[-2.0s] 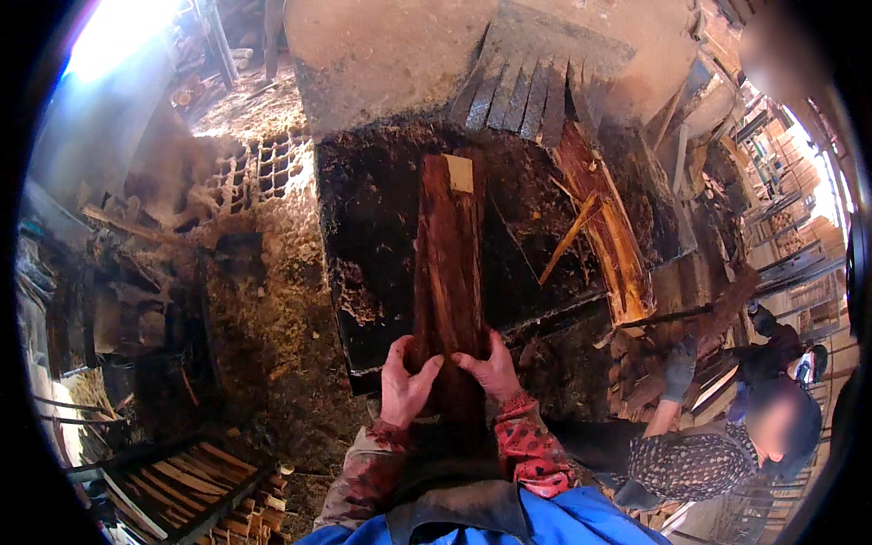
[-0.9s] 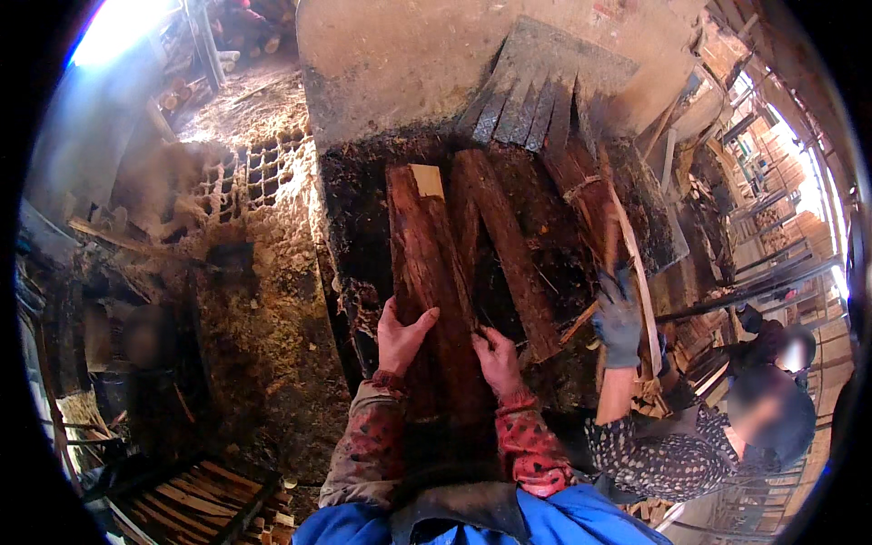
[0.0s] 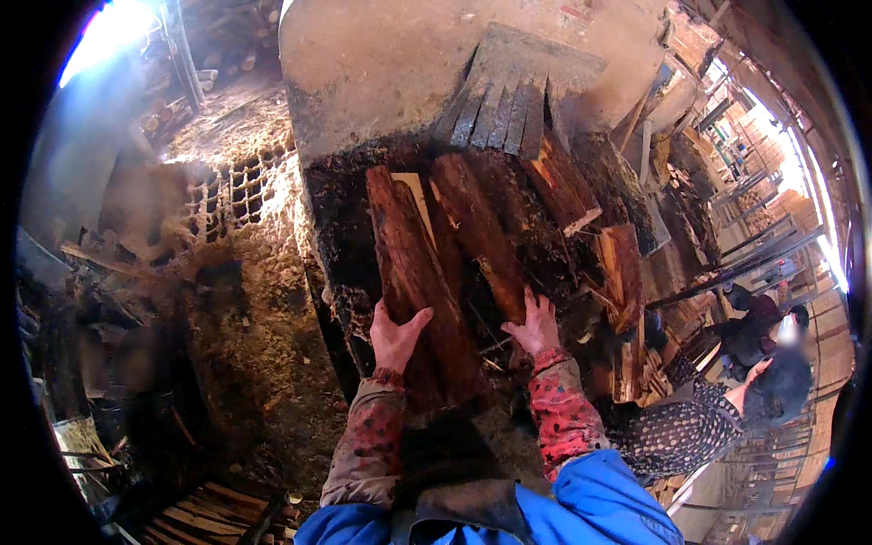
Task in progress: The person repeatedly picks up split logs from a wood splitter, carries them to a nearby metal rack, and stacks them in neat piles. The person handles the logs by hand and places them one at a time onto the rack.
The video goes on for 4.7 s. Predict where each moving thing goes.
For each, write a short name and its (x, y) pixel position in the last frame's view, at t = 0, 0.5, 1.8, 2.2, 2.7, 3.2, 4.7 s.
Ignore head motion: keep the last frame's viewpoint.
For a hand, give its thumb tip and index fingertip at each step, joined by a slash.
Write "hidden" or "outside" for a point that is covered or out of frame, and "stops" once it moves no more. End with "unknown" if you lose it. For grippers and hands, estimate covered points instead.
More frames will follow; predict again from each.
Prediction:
reddish bark slab: (488, 245) (461, 252) (453, 257) (453, 257) (453, 257) hidden hidden
pale narrow plank: hidden hidden hidden hidden (515, 268) (447, 266) (454, 279)
left hand: (426, 310)/(396, 294) (419, 311)/(391, 297) (410, 309)/(381, 298) (408, 309)/(393, 299) (412, 312)/(395, 303) stops
right hand: (504, 327)/(527, 287) (467, 348)/(484, 320) (496, 318)/(501, 304) (575, 225)/(591, 213) (525, 275)/(531, 266) (436, 246)/(445, 225) (536, 263)/(545, 239)

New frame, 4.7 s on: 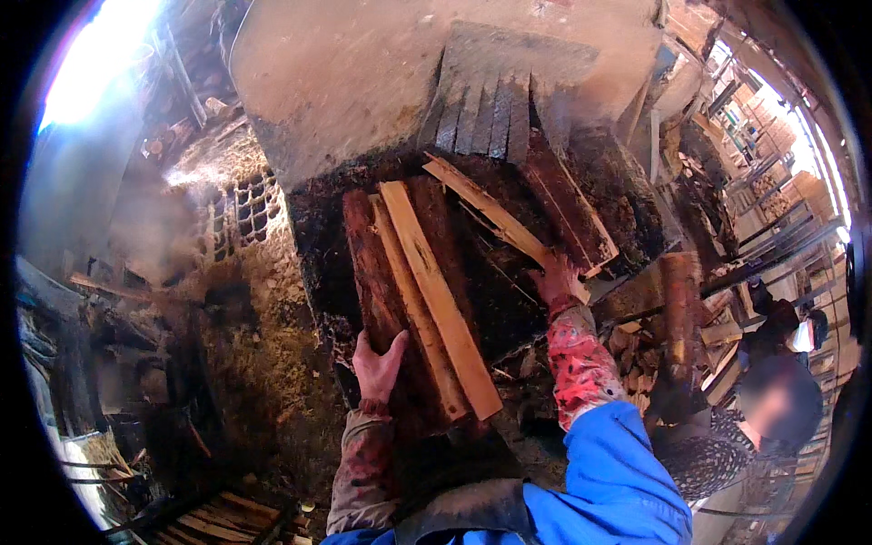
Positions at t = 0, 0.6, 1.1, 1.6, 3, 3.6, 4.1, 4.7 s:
wide orange barkless slab: (507, 228) (440, 286) (425, 308) (425, 308) (425, 308) hidden hidden hidden
thin dark bark slab: (565, 207) (565, 207) (571, 217) (539, 275) (437, 296) hidden hidden hidden
rough bark slab: hidden hidden hidden hidden (485, 286) (412, 298) (404, 298) (400, 290)
right hand: (534, 273)/(543, 247) (468, 348)/(474, 319) (579, 261)/(596, 241) (550, 328)/(555, 325) (509, 359)/(522, 332) (442, 385)/(460, 343) (434, 392)/(443, 357) (425, 395)/(435, 359)

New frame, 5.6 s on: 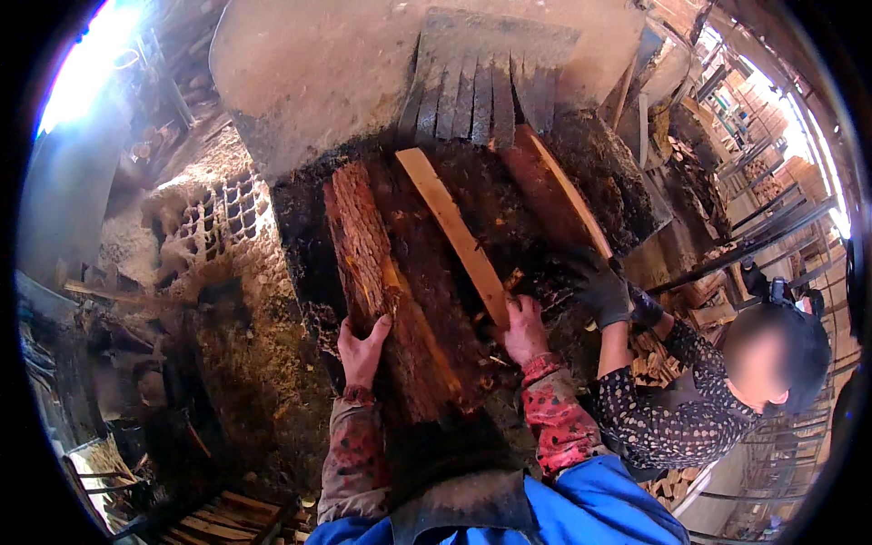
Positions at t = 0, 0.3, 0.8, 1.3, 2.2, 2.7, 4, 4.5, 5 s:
pale flat plank: (456, 238) (467, 234) (411, 271) (445, 329) stops
bark slab with orange patch: hidden hidden hidden hidden (518, 210) (459, 260) (403, 281) stops
narrow dark bark slab: hidden hidden hidden hidden hidden (512, 216) (451, 266) (449, 272) (455, 263)
right hand: (500, 326)/(510, 293) (500, 323)/(513, 292) (435, 392)/(449, 352) (536, 239)/(545, 232) (535, 269)/(544, 253) (501, 379)/(506, 363) (487, 376)/(491, 334) (472, 366)/(478, 327) (470, 315)/(473, 277)

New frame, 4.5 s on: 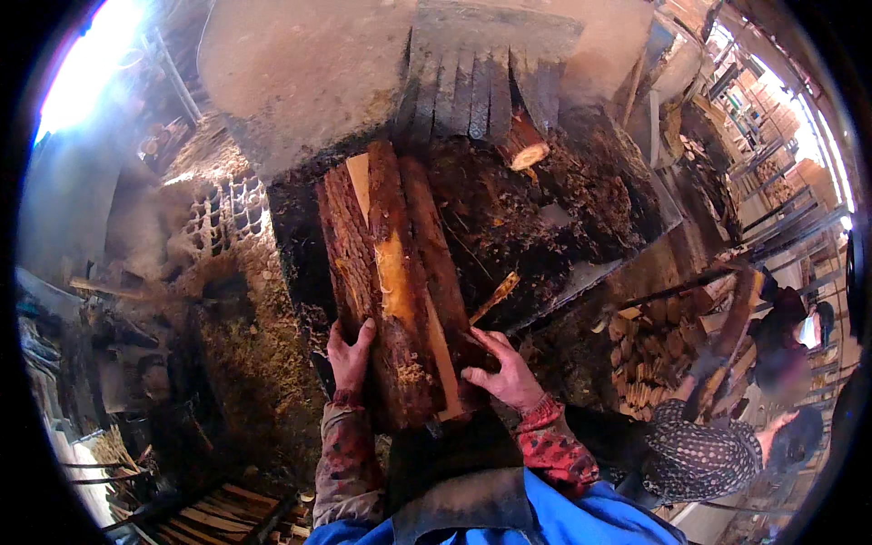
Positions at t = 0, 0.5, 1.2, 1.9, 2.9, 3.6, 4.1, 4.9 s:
bark slab with orange tip: hidden hidden hidden hidden (533, 194) (477, 242) (465, 234) (438, 257)
orange slab with dark stain: hidden hidden hidden hidden hidden hidden (529, 137) (536, 153)
right hand: (465, 370)/(474, 330) (467, 316)/(472, 277) (492, 286)/(492, 268) (542, 180)/(548, 169) (453, 331)/(458, 310) (506, 324)/(518, 286) (487, 339)/(505, 300) (551, 176)/(562, 169)

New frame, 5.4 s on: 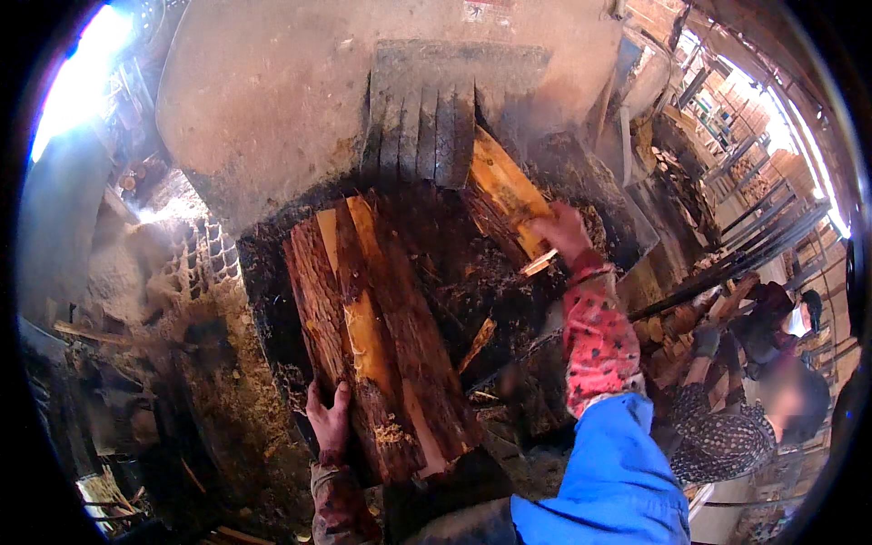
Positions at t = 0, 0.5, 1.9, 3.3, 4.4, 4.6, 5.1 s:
bundle of bark slabs: (375, 338) (374, 341) (376, 345) (370, 399) (374, 424) (370, 426) (344, 420)
rough bark slab: (322, 313) (322, 313) (322, 313) (322, 384) (323, 432) (317, 435) (299, 438)
orange slab with dark stain: (512, 191) (511, 306) (370, 331) (374, 394) (381, 429) (379, 427) (354, 412)
long brown bark slab: hidden hidden (452, 295) (411, 375) (402, 398) hidden hidden
left hand: (341, 387)/(323, 377) (344, 383)/(328, 372) (345, 381)/(330, 370) (347, 452)/(343, 440) (382, 492)/(369, 464) (390, 489)/(379, 466) (390, 484)/(368, 461)
right hand: (530, 228)/(535, 215) (539, 418)/(533, 395) (497, 372)/(498, 365) (433, 415)/(436, 394) (424, 411)/(415, 400) (418, 410)/(408, 405) (387, 399)/(376, 392)

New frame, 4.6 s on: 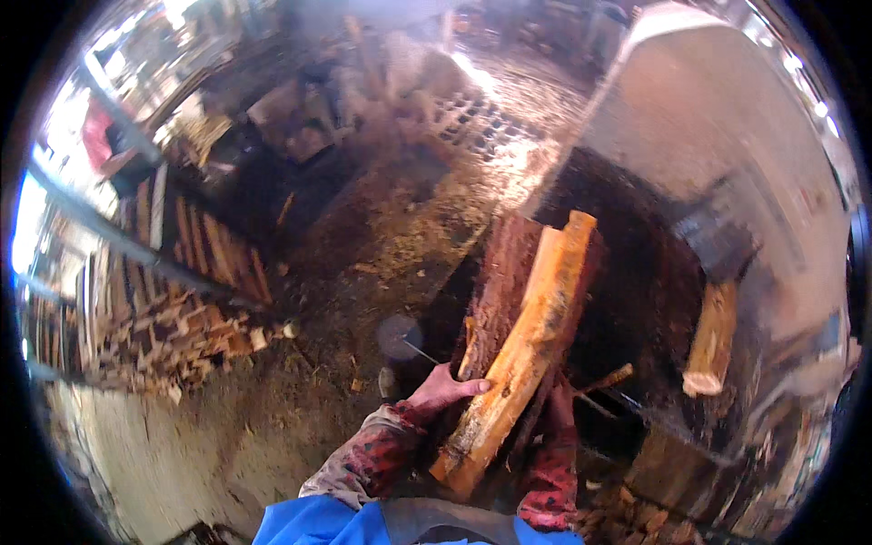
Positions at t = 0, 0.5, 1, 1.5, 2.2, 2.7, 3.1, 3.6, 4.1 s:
bundle of bark slabs: (520, 341) (518, 316) (495, 316) (310, 459) outside hidden hidden hidden hidden
rough bark slab: (497, 300) (481, 284) (431, 288) (265, 460) outside hidden hidden hidden hidden
orange slab with dark stain: (527, 347) (531, 320) (529, 304) (322, 443) outside hidden hidden hidden hidden
long brown bark slab: hidden hidden hidden (304, 412) outside hidden hidden hidden hidden
left hand: (490, 385)/(483, 367) (498, 383)/(486, 355) (531, 432)/(488, 386) (411, 515)/(373, 485) outside outside unknown
right hand: (554, 371)/(541, 363) (550, 341)/(540, 330) (544, 324)/(519, 304) (371, 410)/(340, 392) outside outside unknown

